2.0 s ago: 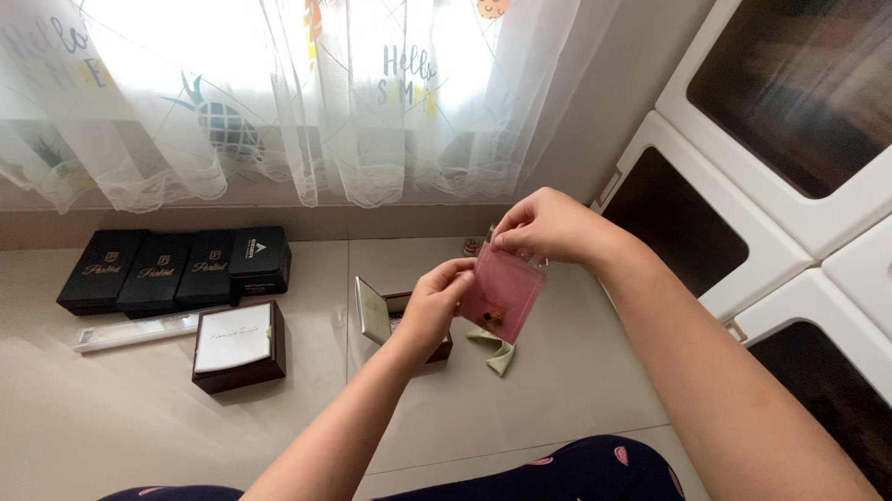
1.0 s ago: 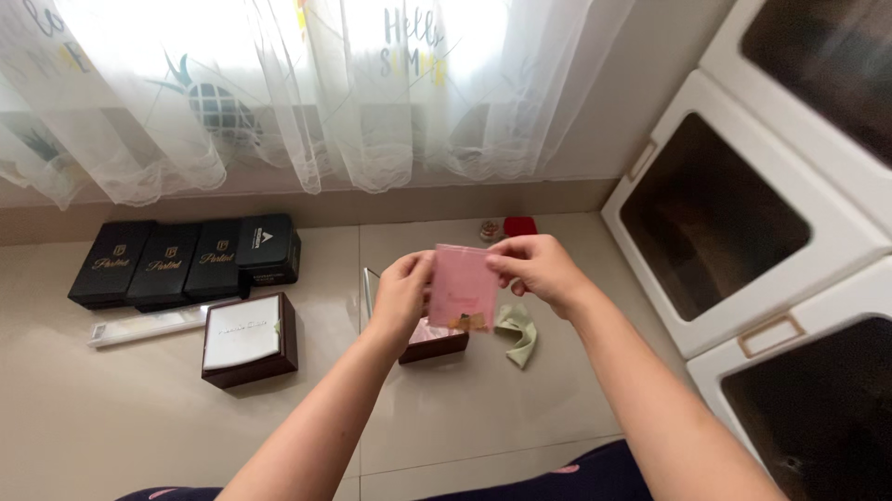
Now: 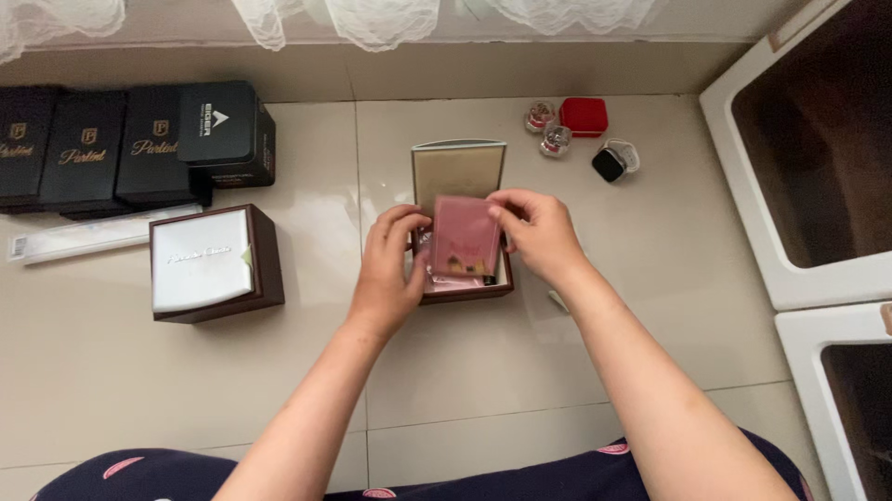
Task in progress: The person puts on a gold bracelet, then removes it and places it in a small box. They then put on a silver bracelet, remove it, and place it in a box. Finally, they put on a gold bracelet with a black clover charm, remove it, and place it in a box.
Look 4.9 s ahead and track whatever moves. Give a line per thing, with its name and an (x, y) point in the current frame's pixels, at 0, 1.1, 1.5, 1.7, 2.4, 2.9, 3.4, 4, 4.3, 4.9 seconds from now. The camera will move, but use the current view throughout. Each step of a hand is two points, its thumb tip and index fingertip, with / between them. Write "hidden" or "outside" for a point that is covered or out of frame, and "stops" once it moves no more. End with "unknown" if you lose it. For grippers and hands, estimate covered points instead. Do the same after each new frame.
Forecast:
pink jewelry pouch: (466, 238) (455, 253) stops
brown watch box with silver lid: (461, 262) (455, 251) (465, 247) (458, 243) (444, 236) (455, 246) (451, 231) (443, 242) stops
small clear ring case: (555, 141) (555, 141) (554, 151) (566, 133) (419, 233) stops
smartwatch with white strap: (613, 161) (613, 161) (613, 161) (613, 161) (613, 161) (613, 161) (598, 165) (462, 246) (467, 241) (474, 236)
left hand: (423, 255)/(424, 224) (444, 255)/(440, 229) (427, 254)/(435, 209) (408, 242)/(420, 211) (411, 252)/(404, 213) (416, 241)/(417, 214) (428, 251)/(440, 228) (450, 277)/(445, 228) (456, 269)/(454, 231) (462, 265)/(455, 221)
right hand: (489, 211)/(484, 206) (533, 175)/(534, 164) (550, 169)/(558, 126) (537, 149)/(564, 119) (425, 249)/(418, 215) (555, 175)/(558, 145) (586, 171)/(606, 138) (464, 262)/(454, 228) (477, 257)/(462, 222) (468, 263)/(461, 212)

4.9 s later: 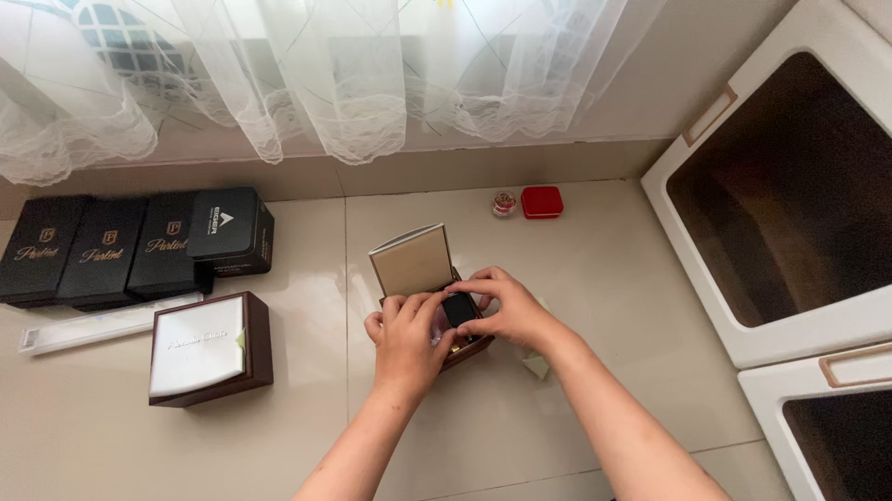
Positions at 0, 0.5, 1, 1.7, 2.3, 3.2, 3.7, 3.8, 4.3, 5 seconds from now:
small clear ring case with red insert: (503, 205) (503, 205) (503, 205) (503, 205) (503, 205) (426, 335) (422, 341) (422, 341) hidden hidden
smartwatch with white strap: (460, 309) (459, 308) (447, 309) (434, 317) (451, 317) (451, 317) (451, 317) (451, 317) hidden hidden
pale green cloth: (535, 360) (535, 360) (535, 360) (535, 360) (535, 360) (535, 360) (535, 360) (535, 360) (491, 323) (435, 337)
left hand: (453, 335)/(443, 296) (452, 335)/(439, 297) (432, 341)/(419, 298) (405, 329)/(414, 305) (404, 315)/(410, 298) (404, 325)/(402, 298) (406, 322)/(405, 301) (410, 316)/(408, 293) (456, 282)/(460, 288) (398, 277)/(380, 252)
right hand: (457, 333)/(448, 286) (465, 334)/(447, 284) (470, 322)/(436, 299) (461, 332)/(435, 339) (519, 214)/(517, 175) (432, 347)/(415, 321) (487, 292)/(479, 273) (525, 302)/(520, 278) (499, 272)/(499, 261) (486, 285)/(478, 266)

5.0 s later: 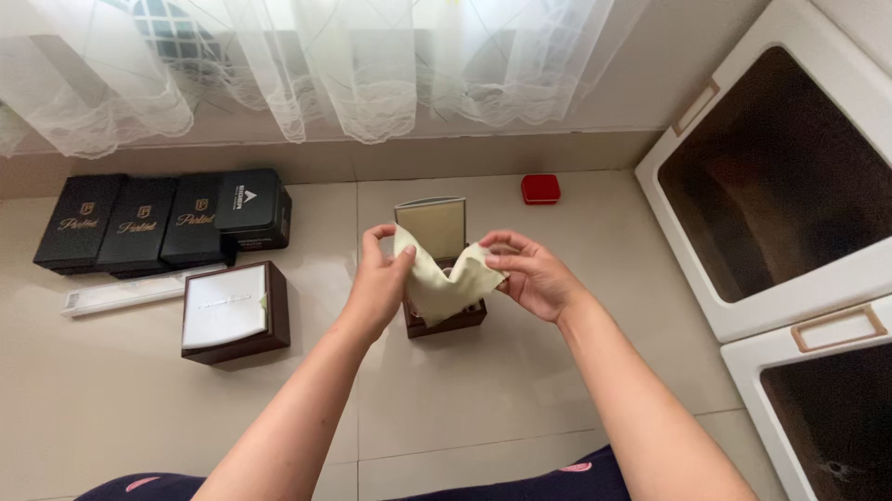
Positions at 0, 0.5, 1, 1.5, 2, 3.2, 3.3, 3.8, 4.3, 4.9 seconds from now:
brown watch box with silver lid: (439, 285) (439, 285) (439, 285) (445, 292) (448, 285) (442, 290) (442, 290) (445, 295) (480, 216) (507, 189)
left hand: (411, 251)/(394, 231) (414, 312)/(407, 265) (421, 321)/(418, 282) (416, 297)/(419, 281) (413, 295)/(425, 275) (394, 257)/(391, 218) (397, 254)/(377, 208) (418, 336)/(419, 315) (465, 247)/(467, 217) (469, 221)/(447, 176)
right hand: (490, 257)/(483, 241) (469, 297)/(463, 272) (477, 300)/(455, 265) (472, 307)/(456, 274) (474, 281)/(462, 265) (464, 253)/(482, 199) (458, 251)/(475, 197) (469, 336)/(458, 306) (502, 253)/(500, 216) (514, 230)/(539, 170)

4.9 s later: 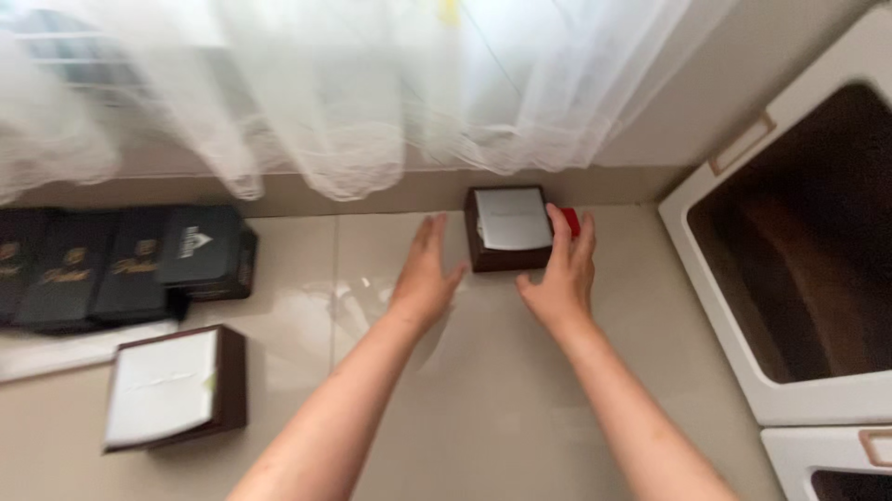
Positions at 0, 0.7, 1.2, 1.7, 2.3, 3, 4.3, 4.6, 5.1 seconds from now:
brown watch box with silver lid: (173, 387) (200, 378) (408, 376) (470, 387) (469, 385) (466, 412) stops
pale green cloth: hidden hidden hidden (471, 407) (471, 407) (497, 404) (613, 425) stops
black watch with cushion: hidden hidden hidden hidden hidden hidden (477, 400) (489, 388) (508, 394)
left hand: (466, 263)/(441, 208) (200, 360)/(172, 328) (397, 362)/(372, 327) (406, 368)/(389, 330) (425, 376)/(415, 336) (459, 394)/(462, 366) (437, 422)/(436, 355) (448, 416)/(436, 350) (467, 423)/(466, 357)
right hand: (520, 275)/(553, 207) (229, 428)/(218, 345) (444, 417)/(425, 346) (510, 419)/(498, 343) (491, 315)/(499, 317) (538, 360)/(537, 366) (462, 413)/(473, 382) (461, 402)/(483, 366) (475, 417)/(480, 380)

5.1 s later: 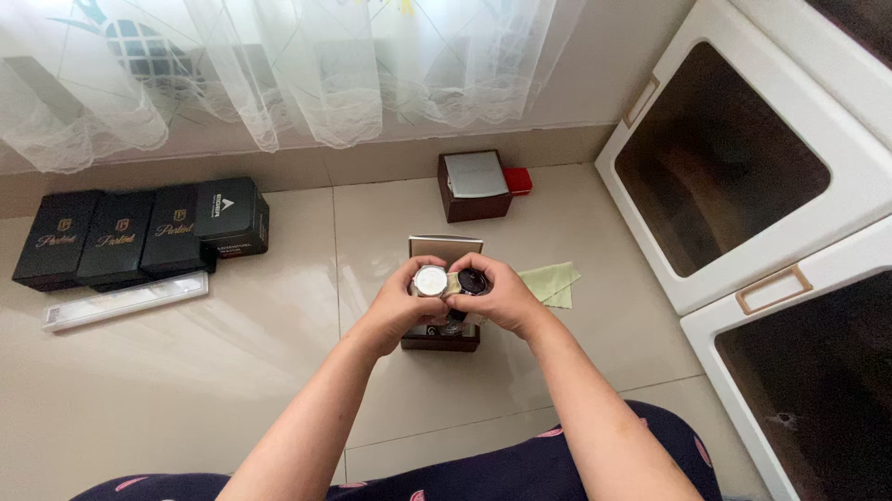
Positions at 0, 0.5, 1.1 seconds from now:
silver watch with white dial: (431, 281) (369, 264) (420, 263)
black watch with cushion: (471, 281) (455, 296) (441, 327)
left hand: (443, 308)/(441, 267) (387, 281)/(382, 251) (416, 254)/(421, 258)
right hand: (449, 304)/(452, 280) (443, 312)/(441, 281) (433, 283)/(435, 266)

